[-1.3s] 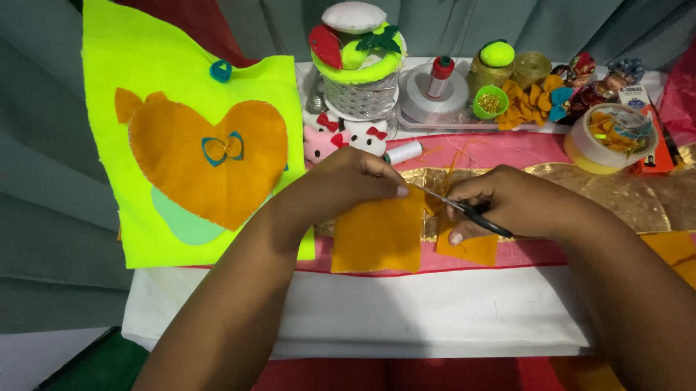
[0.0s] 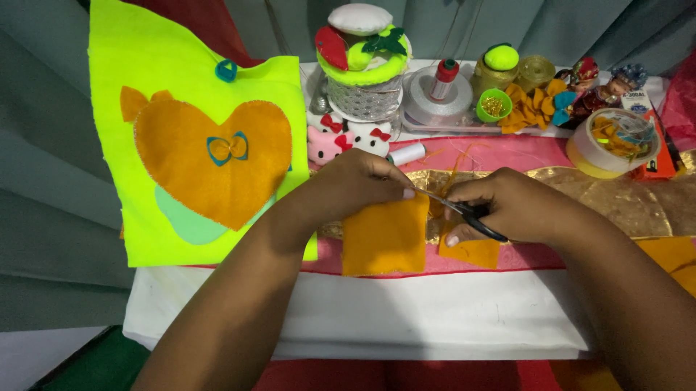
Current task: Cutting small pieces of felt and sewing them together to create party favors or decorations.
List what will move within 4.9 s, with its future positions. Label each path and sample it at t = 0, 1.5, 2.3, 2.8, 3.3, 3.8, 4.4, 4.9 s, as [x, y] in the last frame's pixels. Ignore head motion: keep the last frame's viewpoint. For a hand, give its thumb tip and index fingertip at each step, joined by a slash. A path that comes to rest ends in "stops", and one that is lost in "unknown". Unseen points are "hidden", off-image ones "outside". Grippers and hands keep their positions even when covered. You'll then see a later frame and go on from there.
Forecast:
large orange felt square: [385, 235] [429, 162] [443, 181] [436, 170] [416, 167] [422, 193] [424, 182] [435, 193]
black-handled scissors: [459, 209] [485, 215] [485, 215] [485, 215] [471, 187] [479, 190] [487, 188] [519, 173]
left hand: [413, 191]/[414, 196] [399, 135]/[399, 119] [436, 161]/[438, 164] [386, 135]/[390, 143] [382, 126]/[391, 128] [418, 159]/[425, 160] [422, 170]/[425, 164] [433, 182]/[438, 168]
right hand: [451, 243]/[453, 223] [462, 167]/[473, 157] [473, 142]/[470, 145] [502, 124]/[483, 138] [473, 218]/[461, 169] [484, 209]/[463, 174] [495, 205]/[476, 177] [524, 175]/[499, 158]

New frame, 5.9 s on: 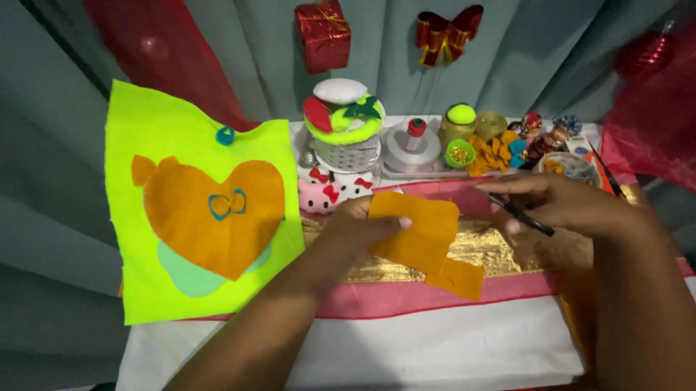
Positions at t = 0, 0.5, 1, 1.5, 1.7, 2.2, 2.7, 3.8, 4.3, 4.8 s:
black-handled scissors: [509, 207] [494, 214] [496, 213] [492, 212] [490, 212] [488, 211] [487, 211] [490, 210] [500, 215] [484, 219]
right hand: [505, 228]/[475, 188] [499, 237]/[470, 203] [502, 229]/[469, 204] [502, 222]/[467, 203] [505, 222]/[465, 203] [499, 224]/[462, 202] [503, 221]/[468, 201] [501, 218]/[471, 202] [504, 236]/[474, 208] [496, 233]/[463, 212]

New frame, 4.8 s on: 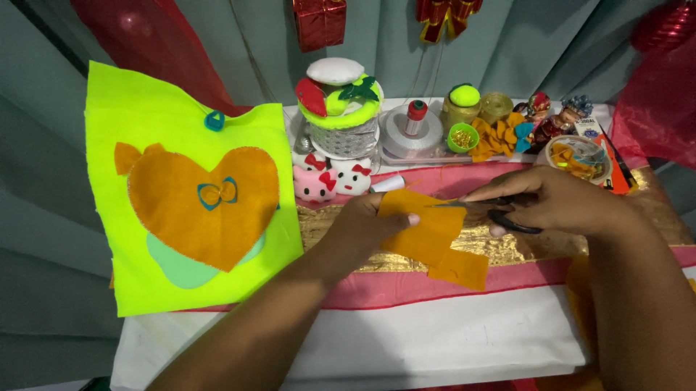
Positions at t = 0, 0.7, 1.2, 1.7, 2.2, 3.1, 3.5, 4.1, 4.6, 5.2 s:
large orange felt square: [422, 226] [421, 226] [420, 222] [413, 217] [405, 211] [426, 176] [427, 173] [450, 156] [463, 167] [443, 216]
black-handled scissors: [486, 206] [481, 202] [483, 199] [492, 182] [461, 204] [470, 207] stops
left hand: [416, 218]/[416, 208] [415, 216]/[417, 207] [415, 214]/[417, 204] [404, 198]/[410, 194] [401, 182]/[402, 190] [398, 181]/[395, 177] [382, 177]/[384, 176] [382, 184]/[388, 180] [404, 211]/[420, 195] [435, 228]/[428, 204]
right hand: [498, 222]/[464, 199] [499, 215]/[463, 192] [496, 210]/[461, 189] [498, 190]/[475, 164] [465, 205]/[451, 189] [453, 180]/[462, 173] [456, 176]/[468, 169] [484, 157]/[490, 147] [479, 158]/[478, 153] [462, 180]/[455, 166]

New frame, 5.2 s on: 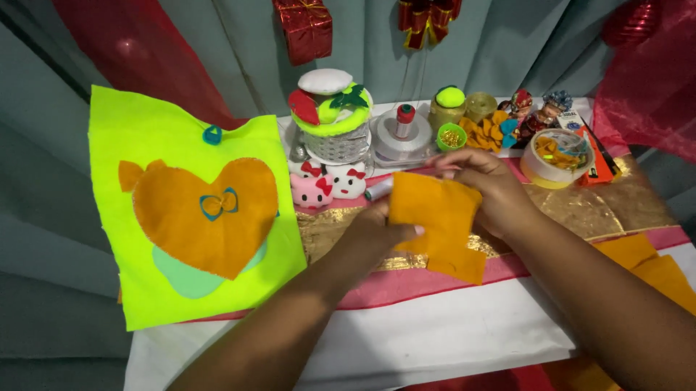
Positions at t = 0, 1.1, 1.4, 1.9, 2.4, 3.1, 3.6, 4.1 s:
large orange felt square: [434, 213] [384, 173] [385, 177] [402, 188] [403, 190] [401, 187] [385, 171] [384, 167]
left hand: [426, 224]/[419, 202] [384, 191]/[375, 189] [390, 194]/[384, 192] [408, 225]/[400, 211] [405, 230]/[400, 209] [408, 227]/[402, 211] [409, 208]/[399, 195] [406, 205]/[398, 190]
right hand: [449, 177]/[441, 164] [434, 194]/[431, 176] [421, 206]/[414, 198] [420, 225]/[417, 215] [428, 224]/[425, 218] [429, 219]/[425, 213] [423, 216]/[417, 209] [424, 214]/[417, 213]

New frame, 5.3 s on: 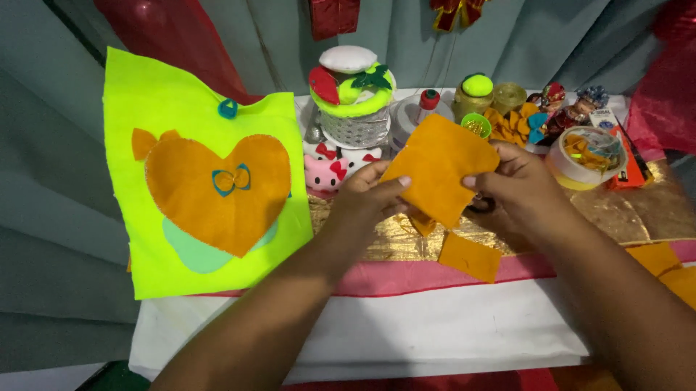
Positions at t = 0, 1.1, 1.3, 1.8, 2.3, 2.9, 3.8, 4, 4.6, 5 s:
large orange felt square: [440, 169] [431, 177] [433, 178] [440, 183] [434, 184] [424, 178] [451, 197] [446, 197] [433, 224] [441, 227]
left hand: [411, 175]/[406, 165] [437, 193]/[428, 177] [428, 195]/[420, 179] [426, 199]/[418, 179] [426, 199]/[416, 183] [408, 182]/[408, 173] [407, 211]/[422, 207] [412, 211]/[424, 219] [428, 225]/[446, 197] [436, 248]/[455, 205]
right hand: [456, 180]/[464, 160] [464, 160]/[468, 148] [476, 156]/[477, 153] [474, 147]/[462, 152] [462, 158]/[448, 156] [458, 166]/[453, 158] [478, 169]/[473, 170] [464, 176]/[465, 166] [450, 191]/[455, 146] [449, 183]/[456, 149]

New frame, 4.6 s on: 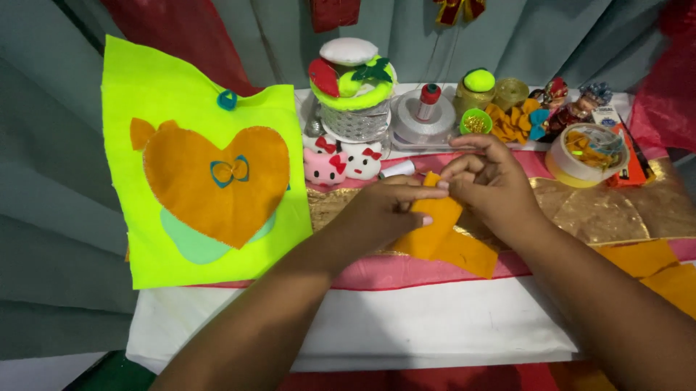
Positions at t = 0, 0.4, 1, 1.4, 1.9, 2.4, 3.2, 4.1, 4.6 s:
large orange felt square: [431, 219] [438, 221] [416, 173] [411, 172] [406, 169] [386, 178] [391, 186] [420, 218] [416, 216]
orange felt bow: [458, 210] [458, 210] [458, 210] [458, 210] [458, 210] [458, 210] [491, 173] [431, 213] [425, 213]
small orange felt rectangle: [471, 254] [471, 254] [471, 254] [471, 254] [471, 254] [488, 235] stops
left hand: [425, 220]/[444, 192] [432, 242]/[453, 200] [407, 179]/[408, 140] [404, 186]/[405, 151] [406, 191]/[408, 140] [393, 170]/[395, 155] [388, 183]/[404, 157] [413, 207]/[433, 181] [409, 195]/[427, 176]
right hand: [449, 187]/[454, 141] [447, 178]/[455, 144] [423, 202]/[433, 141] [419, 202]/[423, 152] [459, 235]/[471, 236] [483, 221]/[495, 226] [509, 160]/[514, 160] [439, 198]/[436, 186] [437, 191]/[436, 186]

